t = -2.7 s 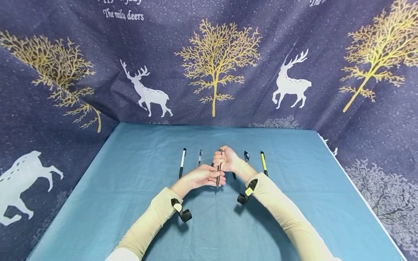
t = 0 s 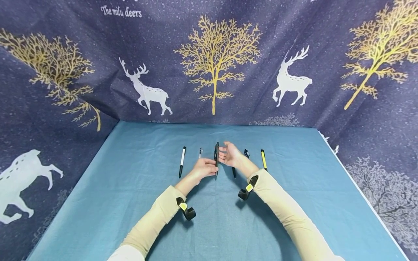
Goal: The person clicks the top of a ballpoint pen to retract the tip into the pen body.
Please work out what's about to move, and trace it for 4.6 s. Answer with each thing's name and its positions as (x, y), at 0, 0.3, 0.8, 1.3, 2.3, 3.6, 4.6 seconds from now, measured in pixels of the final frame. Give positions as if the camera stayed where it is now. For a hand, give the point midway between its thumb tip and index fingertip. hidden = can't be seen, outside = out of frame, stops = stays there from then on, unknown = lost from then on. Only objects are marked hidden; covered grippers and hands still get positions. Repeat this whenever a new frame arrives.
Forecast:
left hand: (217, 167) (216, 166) (215, 166) (215, 166) (214, 166) (222, 164) (233, 173)
right hand: (220, 145) (220, 145) (221, 145) (220, 146) (219, 147) (225, 146) (233, 143)

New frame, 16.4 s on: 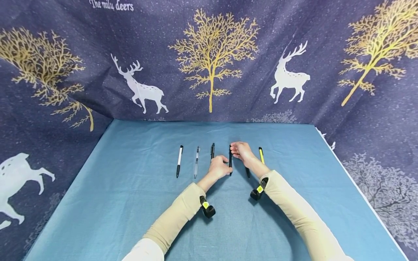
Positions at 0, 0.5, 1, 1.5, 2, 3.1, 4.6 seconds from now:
patterned dark pen with ornament: (248, 172) (248, 172) (248, 172) (248, 172) (248, 172) (246, 162) (247, 158)
left hand: (231, 166) (227, 161) (227, 157) (231, 157) (239, 161) (248, 169) (249, 167)
right hand: (232, 145) (233, 144) (232, 143) (240, 143) (244, 141) (249, 144) (250, 143)

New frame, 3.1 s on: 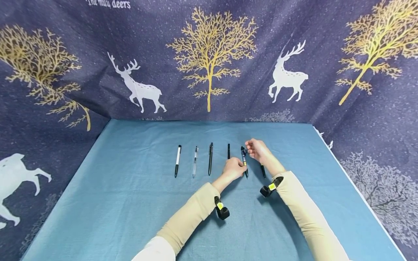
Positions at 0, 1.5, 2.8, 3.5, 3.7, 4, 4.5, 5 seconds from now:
left hand: (246, 168) (247, 166) (254, 164) stops

